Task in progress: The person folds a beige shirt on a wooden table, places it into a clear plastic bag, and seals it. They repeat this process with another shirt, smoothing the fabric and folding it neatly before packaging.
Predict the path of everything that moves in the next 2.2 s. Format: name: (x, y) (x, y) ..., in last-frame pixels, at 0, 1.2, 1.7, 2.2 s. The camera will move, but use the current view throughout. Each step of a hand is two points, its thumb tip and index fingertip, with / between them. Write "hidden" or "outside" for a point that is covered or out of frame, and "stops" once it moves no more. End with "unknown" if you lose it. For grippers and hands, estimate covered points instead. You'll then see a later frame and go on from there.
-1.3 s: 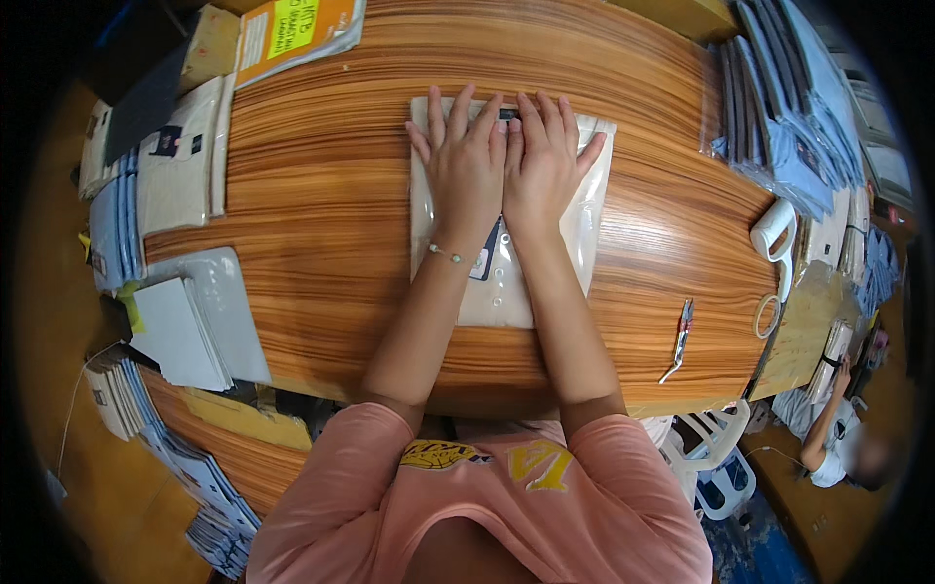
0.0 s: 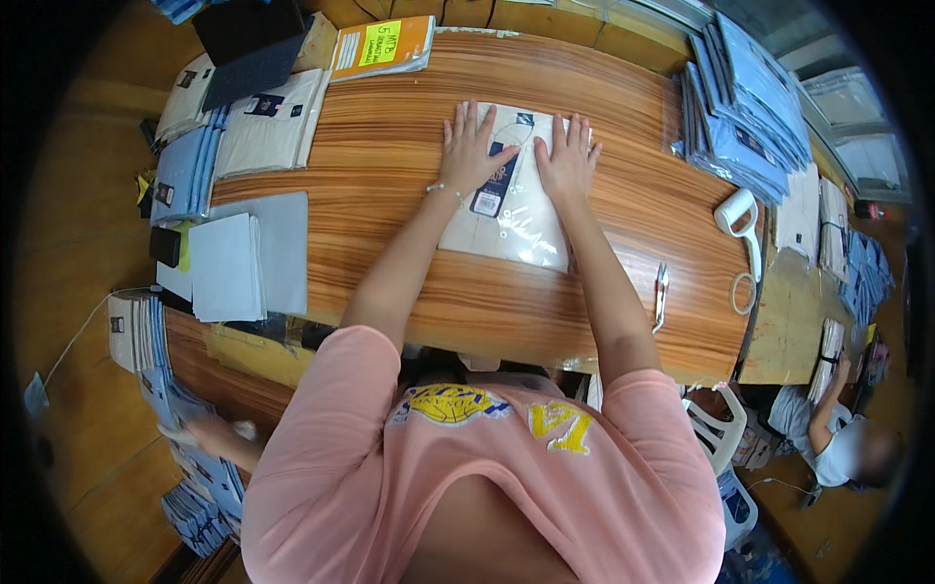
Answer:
beige shirt in clear plastic bag: (511, 185) (514, 237) stops
left hand: (517, 151)/(492, 106) (521, 309)/(509, 269) (460, 345)/(432, 328) (457, 417)/(451, 412)
right hand: (539, 143)/(562, 117) (595, 225)/(611, 196) (603, 231)/(620, 202) (606, 224)/(619, 195)

